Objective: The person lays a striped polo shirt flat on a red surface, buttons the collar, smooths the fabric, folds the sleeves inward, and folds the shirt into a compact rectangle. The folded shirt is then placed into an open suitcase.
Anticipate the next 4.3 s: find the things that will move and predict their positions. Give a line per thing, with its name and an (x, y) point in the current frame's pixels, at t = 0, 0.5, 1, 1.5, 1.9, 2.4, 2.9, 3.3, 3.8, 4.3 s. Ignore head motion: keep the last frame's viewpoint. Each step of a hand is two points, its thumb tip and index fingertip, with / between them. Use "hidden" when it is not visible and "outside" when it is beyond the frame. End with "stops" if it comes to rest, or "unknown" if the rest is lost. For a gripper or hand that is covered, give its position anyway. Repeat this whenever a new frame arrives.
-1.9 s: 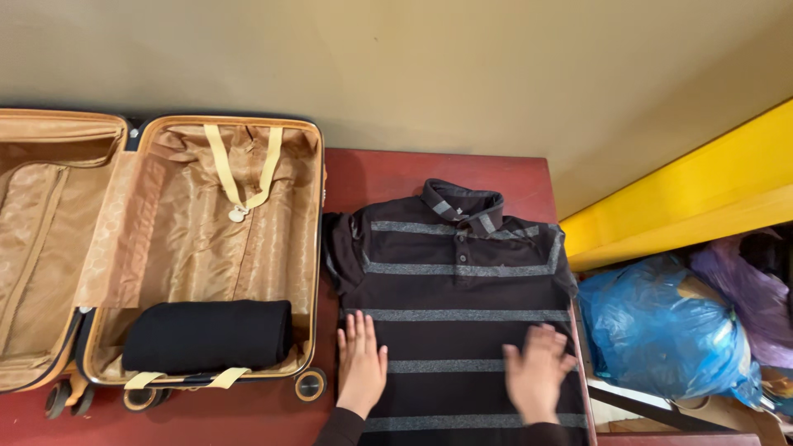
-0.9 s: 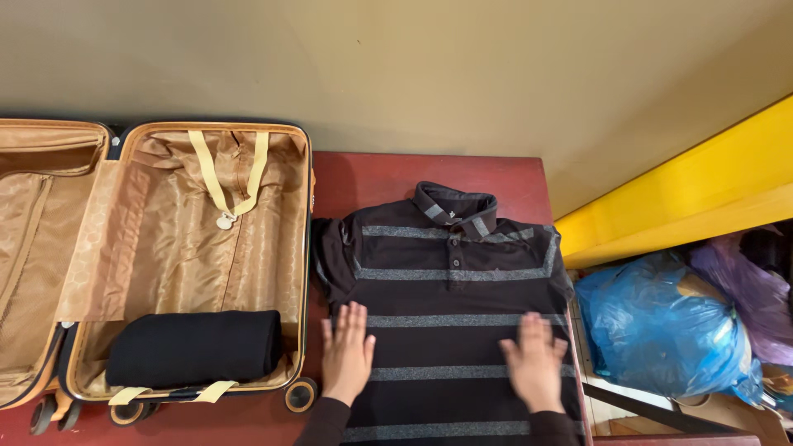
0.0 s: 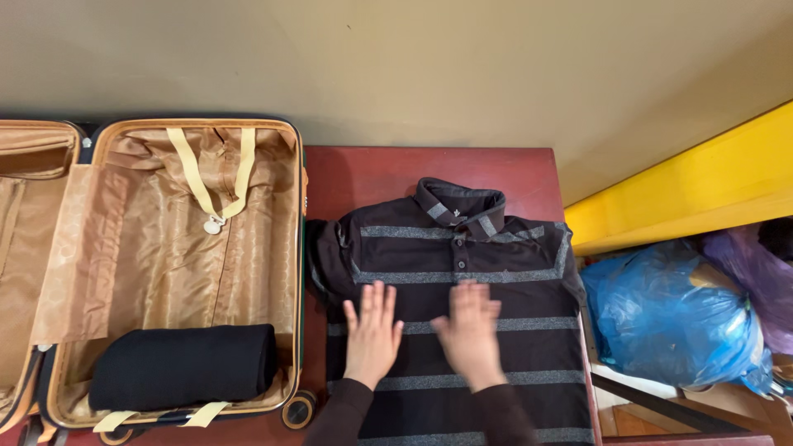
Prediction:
black and gray striped polo shirt: (455, 338) (455, 346) (452, 380) (453, 376) (452, 370) (458, 361) (458, 360) (455, 366) (453, 372) (446, 379)
left hand: (400, 322)/(389, 288) (388, 328)/(379, 293) (382, 373)/(370, 337) (377, 334)/(367, 299) (390, 314)/(386, 282) (381, 286)/(373, 254) (422, 284)/(411, 251) (427, 273)/(417, 244) (421, 315)/(419, 292) (421, 361)/(414, 339)
right hand: (436, 323)/(460, 290) (497, 332)/(525, 301) (497, 376)/(526, 346) (529, 350)/(557, 323) (495, 322)/(508, 293) (504, 289)/(516, 266) (484, 259)/(491, 255) (494, 304)/(499, 293) (492, 327)/(498, 293) (474, 355)/(479, 339)

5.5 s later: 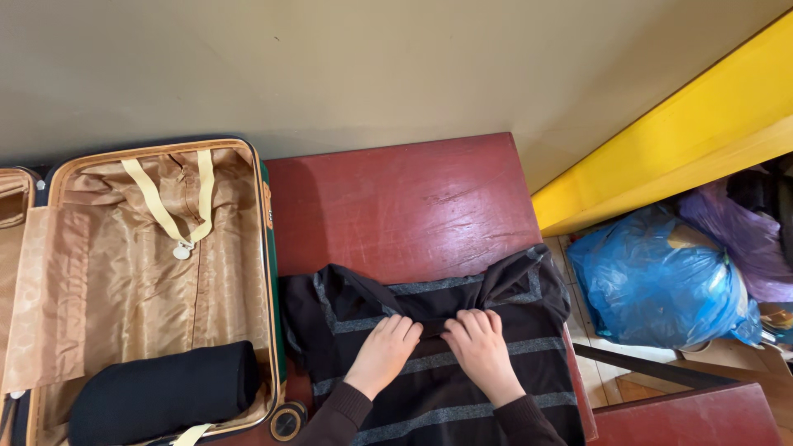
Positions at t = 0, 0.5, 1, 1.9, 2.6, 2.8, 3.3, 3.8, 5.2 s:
black and gray striped polo shirt: (434, 368) (431, 367) (435, 366) (438, 367) (442, 354) (436, 352) (441, 349) (441, 350) (443, 342)
left hand: (416, 344)/(418, 328) (405, 325)/(408, 315) (393, 300)/(394, 288) (388, 287)/(386, 277) (374, 309)/(369, 275) (361, 303)/(348, 268) (358, 305)/(342, 273) (373, 304)/(344, 264) (337, 289)/(314, 259)
right hand: (444, 336)/(447, 321) (436, 320)/(436, 307) (462, 303)/(467, 287) (472, 277)/(481, 268) (486, 284)/(493, 258) (554, 270)/(572, 259) (592, 284)/(607, 267) (599, 285)/(601, 262) (565, 270)/(593, 246)

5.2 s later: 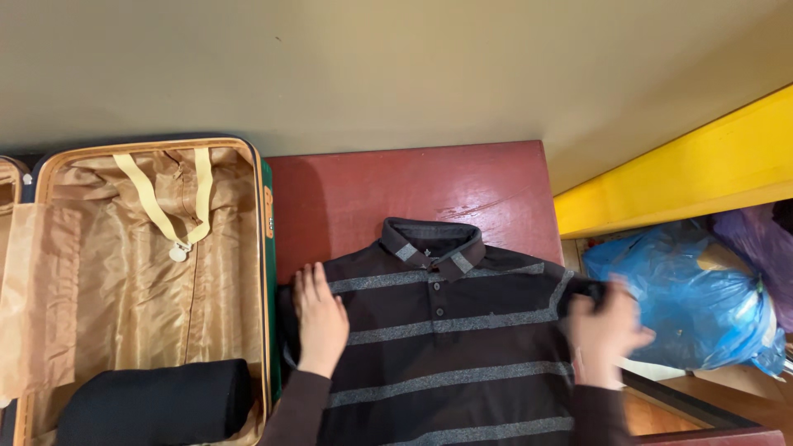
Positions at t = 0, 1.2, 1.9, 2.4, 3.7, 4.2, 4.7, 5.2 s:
black and gray striped polo shirt: (444, 363) (467, 360) (467, 371) (461, 383) (466, 372) (468, 367) (420, 367) (427, 376)
left hand: (337, 297)/(315, 264) (374, 317)/(361, 280) (402, 371)/(416, 341) (399, 339)/(393, 334) (430, 343)/(429, 333) (383, 319)/(391, 306) (295, 307)/(284, 305) (378, 317)/(377, 306)
right hand: (582, 297)/(616, 275) (422, 336)/(426, 313) (424, 355)/(420, 347) (454, 354)/(441, 353) (417, 342)/(428, 340) (473, 344)/(488, 339) (395, 360)/(408, 347) (469, 325)/(479, 315)

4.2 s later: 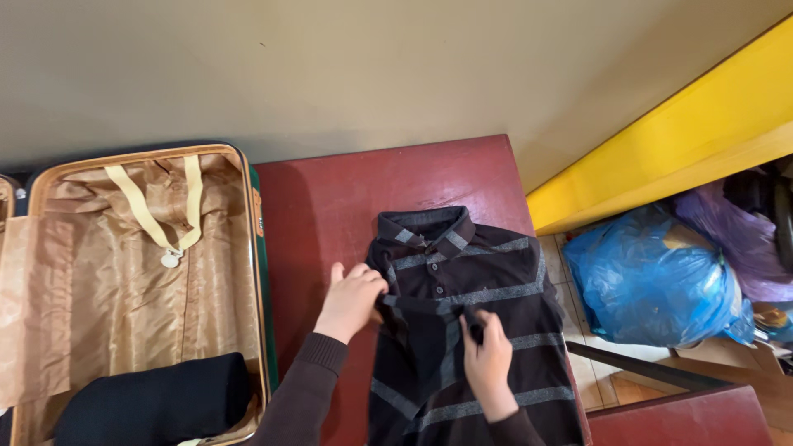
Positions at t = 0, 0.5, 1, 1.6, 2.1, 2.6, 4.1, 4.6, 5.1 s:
black and gray striped polo shirt: (461, 342) (416, 349) (423, 353) (440, 345) (443, 332) (437, 337) (414, 409) stops
left hand: (377, 307)/(382, 294) (290, 304)/(279, 304) (371, 303)/(369, 293) (375, 286)/(363, 280) (407, 286)/(402, 277) (414, 295)/(396, 285) (409, 365)/(411, 352) (389, 371)/(385, 365) (377, 395)/(382, 383)
right hand: (463, 320)/(476, 314) (391, 348)/(403, 334) (458, 302)/(466, 291) (492, 308)/(507, 305) (507, 286)/(522, 289) (485, 282)/(490, 274) (442, 381)/(459, 351) (446, 399)/(464, 388) (453, 416)/(450, 404)

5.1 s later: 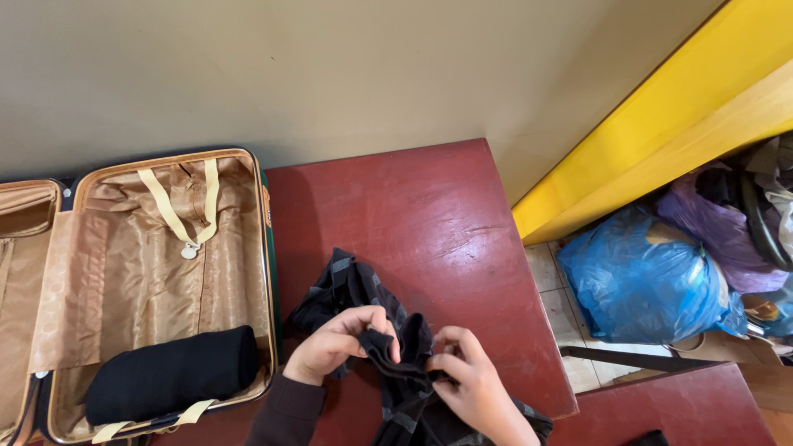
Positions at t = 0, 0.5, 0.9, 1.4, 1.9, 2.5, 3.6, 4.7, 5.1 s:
black and gray striped polo shirt: (403, 372) (408, 362) (411, 361) (416, 361) (412, 358) (413, 351) (415, 338) (352, 296) (343, 284)
left hand: (365, 352)/(371, 343) (373, 330)/(385, 315) (382, 336)/(360, 324) (393, 336)/(400, 312) (393, 312)/(388, 288) (389, 307)/(385, 293) (376, 296)/(372, 284) (239, 205)/(229, 209) (230, 204)/(220, 210)
right hand: (438, 381)/(434, 367) (442, 366)/(440, 346) (445, 354)/(451, 339) (455, 332)/(462, 320) (460, 324)/(463, 284) (451, 318)/(449, 298) (475, 304)/(484, 273) (388, 389)/(386, 378) (440, 380)/(451, 378)

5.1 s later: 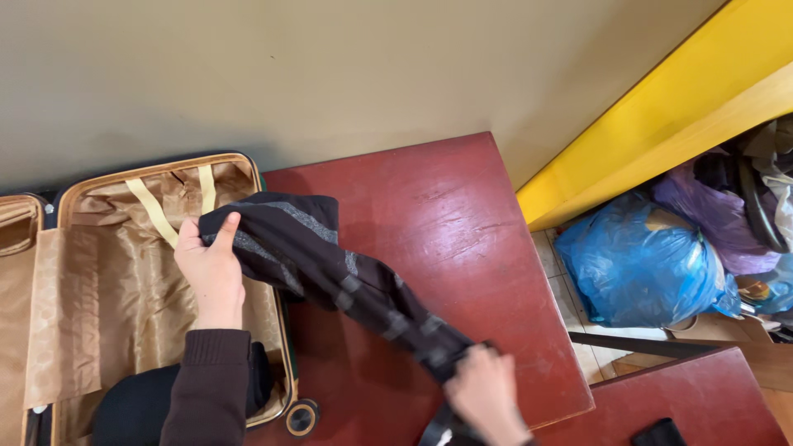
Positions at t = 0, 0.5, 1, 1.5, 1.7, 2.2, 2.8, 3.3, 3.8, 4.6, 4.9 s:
black and gray striped polo shirt: (356, 291) (390, 277) (432, 340) (413, 325) (411, 331) (401, 358) (410, 298) (465, 306) (465, 221) (473, 334) (462, 244)
left hand: (235, 215)/(225, 222) (233, 230)/(225, 220) (235, 322)/(236, 308) (263, 315)/(264, 306) (271, 338)/(275, 336) (237, 361)/(232, 337) (225, 326)/(229, 312) (277, 300)/(275, 288) (269, 292)/(267, 286) (342, 371)/(334, 335) (272, 250)/(266, 234)
right hand: (456, 382)/(467, 378) (584, 314)/(584, 306) (669, 287)/(649, 279) (546, 304)/(568, 302) (549, 302)/(562, 302) (554, 300)/(558, 266) (636, 260)/(641, 259) (720, 258)/(728, 251) (684, 238)/(698, 222) (653, 307)/(643, 297) (674, 224)/(680, 206)

